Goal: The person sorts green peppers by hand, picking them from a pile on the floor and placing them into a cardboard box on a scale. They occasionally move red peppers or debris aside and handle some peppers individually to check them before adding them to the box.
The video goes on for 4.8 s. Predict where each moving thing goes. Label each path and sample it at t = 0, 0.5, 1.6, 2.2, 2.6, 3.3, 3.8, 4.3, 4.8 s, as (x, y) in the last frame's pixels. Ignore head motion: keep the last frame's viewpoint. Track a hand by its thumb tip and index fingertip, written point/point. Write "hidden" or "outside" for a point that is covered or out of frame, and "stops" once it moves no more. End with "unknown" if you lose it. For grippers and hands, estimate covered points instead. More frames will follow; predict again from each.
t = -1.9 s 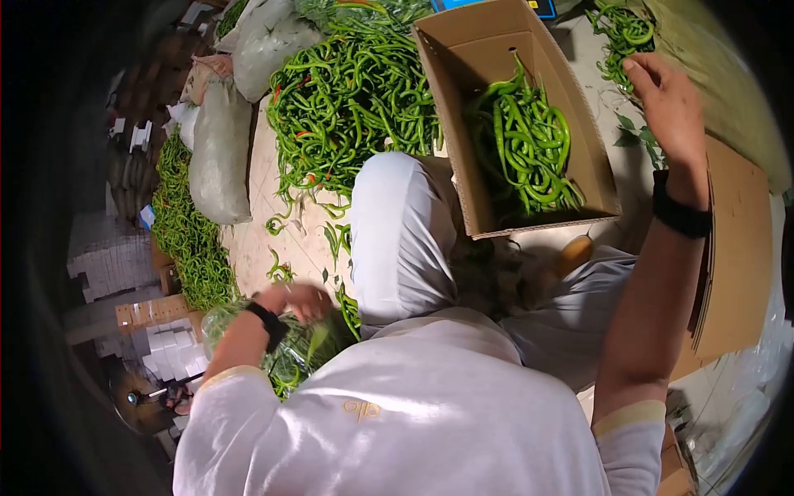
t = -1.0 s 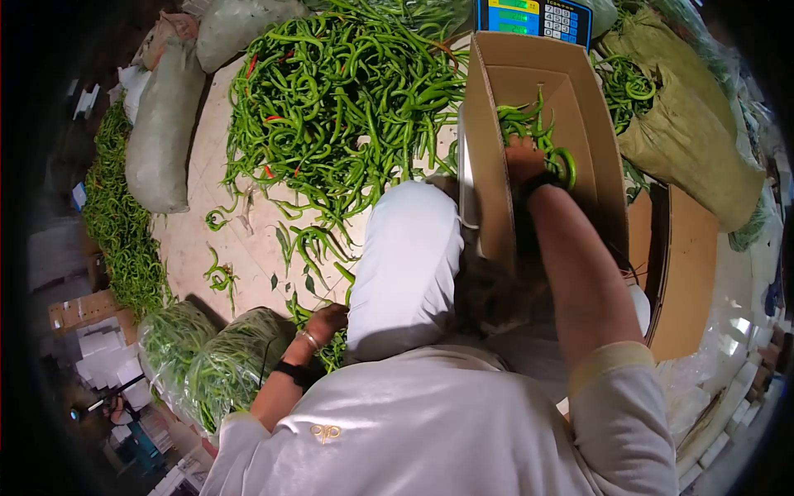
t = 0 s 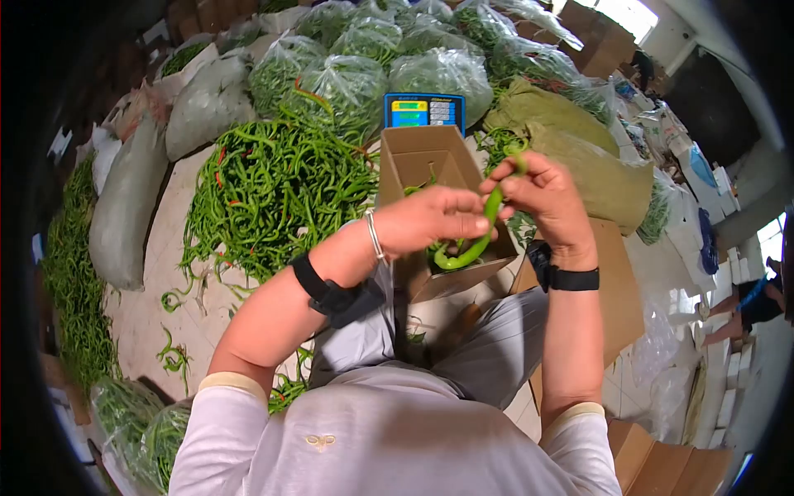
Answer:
long green pepper: (486, 226) (508, 231) (510, 246) (502, 248) (473, 172) hidden hidden hidden hidden
bunch of green peppers: hidden hidden hidden hidden hidden hidden (351, 185) (295, 184) (310, 198)
left hand: (482, 219)/(490, 217) (514, 251)/(508, 243) (510, 262)/(501, 245) (491, 244)/(501, 238) (451, 172)/(463, 154) (331, 301)/(330, 298) (346, 194)/(336, 186) (309, 192)/(299, 187) (319, 206)/(310, 197)
right hand: (508, 181)/(500, 173) (529, 222)/(531, 207) (533, 247)/(532, 228) (538, 249)/(529, 259) (618, 216)/(615, 228) (483, 211)/(489, 191) (482, 214)/(491, 204) (495, 220)/(505, 216) (496, 220)/(506, 212)

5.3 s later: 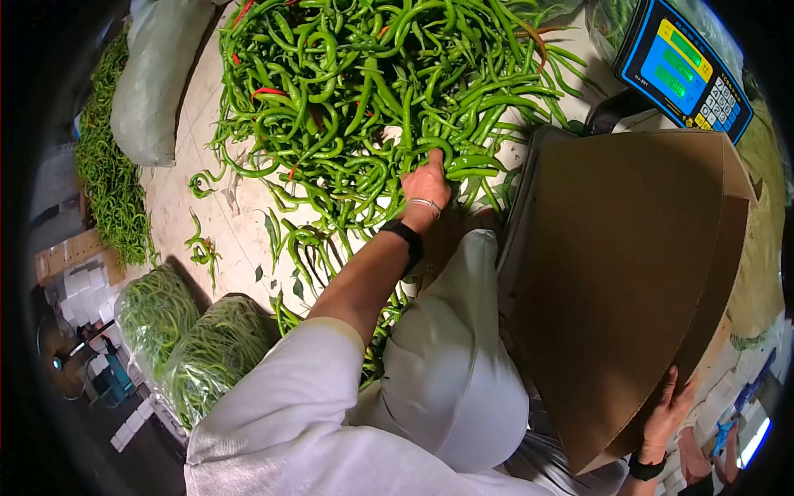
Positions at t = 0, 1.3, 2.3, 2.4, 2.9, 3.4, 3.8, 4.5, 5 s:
bunch of green peppers: (457, 166) (456, 139) (445, 175) (393, 195) (347, 183) (466, 115) (498, 117) (481, 100) (505, 89)
left hand: (441, 180)/(437, 158) (453, 153)/(454, 139) (456, 203)/(450, 174) (424, 210)/(419, 184) (366, 202)/(378, 175) (474, 138)/(465, 111) (491, 134)/(489, 120) (479, 121)/(473, 98) (489, 104)/(489, 91)

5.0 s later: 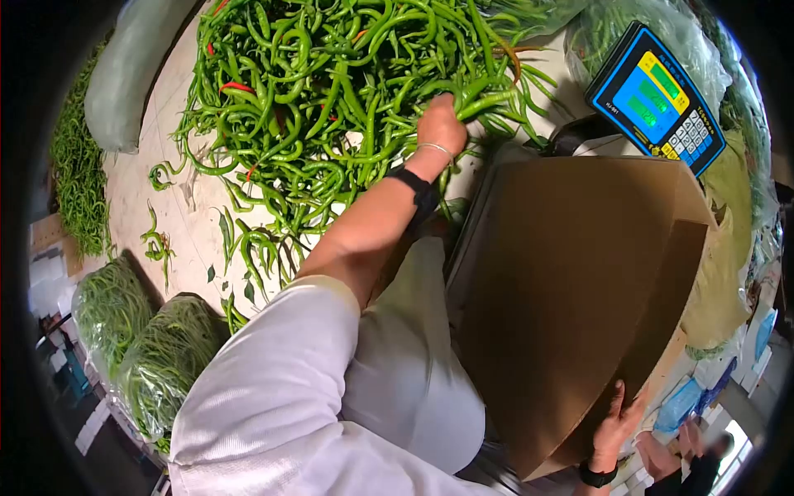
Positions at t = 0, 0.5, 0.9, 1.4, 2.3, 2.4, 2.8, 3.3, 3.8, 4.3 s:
bunch of green peppers: (471, 104) (360, 73) hidden hidden (635, 409) (637, 403) (573, 435) (573, 435) hidden hidden
curved green pepper: hidden (434, 159) hidden outside outside outside outside (648, 479) hidden hidden
left hand: (454, 119)/(456, 105) (357, 23)/outside unknown
right hand: (623, 386)/(639, 373) (621, 387)/(645, 373) (626, 478)/(674, 447) unknown

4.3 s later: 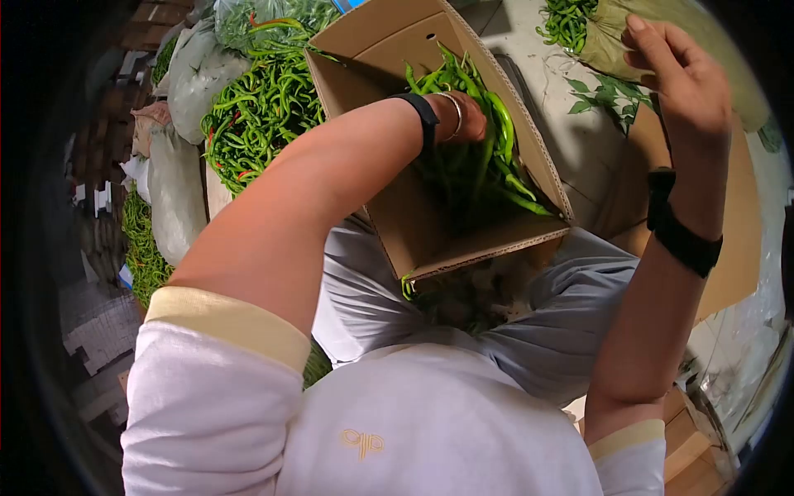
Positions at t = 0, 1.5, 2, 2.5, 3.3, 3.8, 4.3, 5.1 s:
left hand: (448, 134)/(463, 137) (329, 371)/(334, 366) (432, 120)/(449, 117) (436, 113)/(452, 112) (453, 78)/(463, 71) (439, 65)/(448, 46) (426, 61)/(433, 43) (417, 85)/(411, 81)
right hand: (634, 23)/(628, 35) (660, 107)/(651, 113) (615, 40)/(619, 50) (632, 39)/(638, 49) (657, 48)/(658, 67) (650, 43)/(654, 70) (648, 42)/(661, 72) (618, 36)/(627, 60)

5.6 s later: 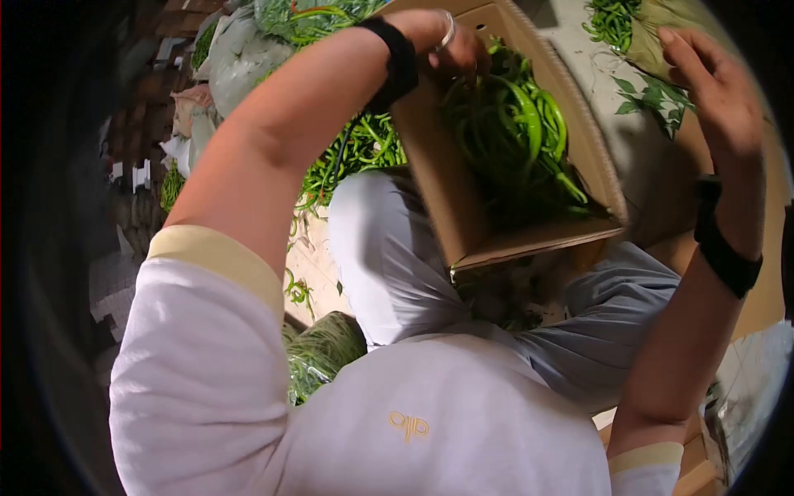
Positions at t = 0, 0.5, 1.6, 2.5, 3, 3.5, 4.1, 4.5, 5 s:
long green pepper: hidden hidden hidden (285, 56) (274, 256) hidden hidden hidden hidden
bunch of green peppers: hidden hidden hidden hidden hidden hidden (393, 206) (344, 206) (371, 179)
left hand: (467, 87)/(476, 79) (438, 110)/(446, 103) (350, 264)/(356, 261) (219, 216)/(234, 194) (291, 269)/(298, 264) (371, 234)/(373, 235) (388, 222)/(386, 215) (344, 208)/(350, 201) (370, 189)/(366, 185)
right hand: (662, 38)/(664, 53) (651, 33)/(670, 55) (457, 61)/(466, 63) (286, 73)/(305, 79) (461, 130)/(468, 51) (536, 167)/(532, 103) (528, 155)/(527, 94) (521, 154)/(524, 93) (530, 154)/(535, 93)

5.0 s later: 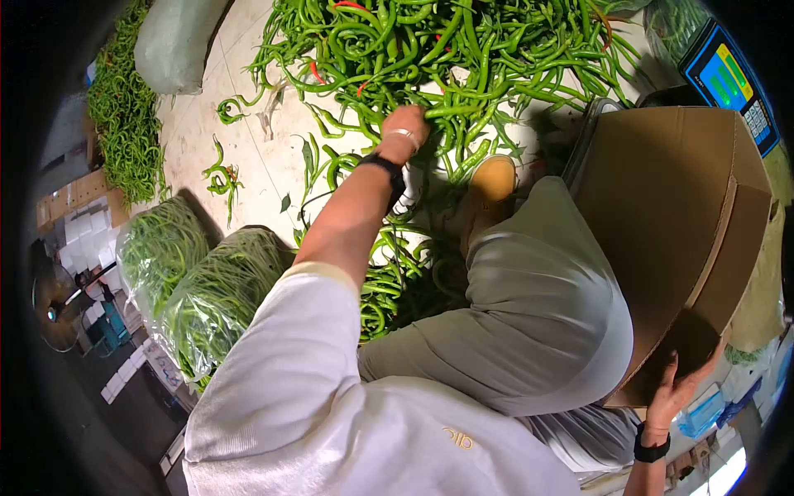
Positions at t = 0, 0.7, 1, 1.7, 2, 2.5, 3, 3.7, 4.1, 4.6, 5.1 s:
bunch of green peppers: (434, 113) (452, 110) (453, 106) (446, 115) (509, 85) (463, 121) (493, 71) (468, 18) (428, 109) outside outside
left hand: (426, 123)/(419, 113) (464, 115)/(444, 117) (457, 125)/(445, 116) (451, 131)/(456, 124) (494, 96)/(496, 84) (481, 148)/(477, 134) (502, 93)/(491, 84) (483, 29)/(456, 21) (449, 114)/(436, 109) outside outside

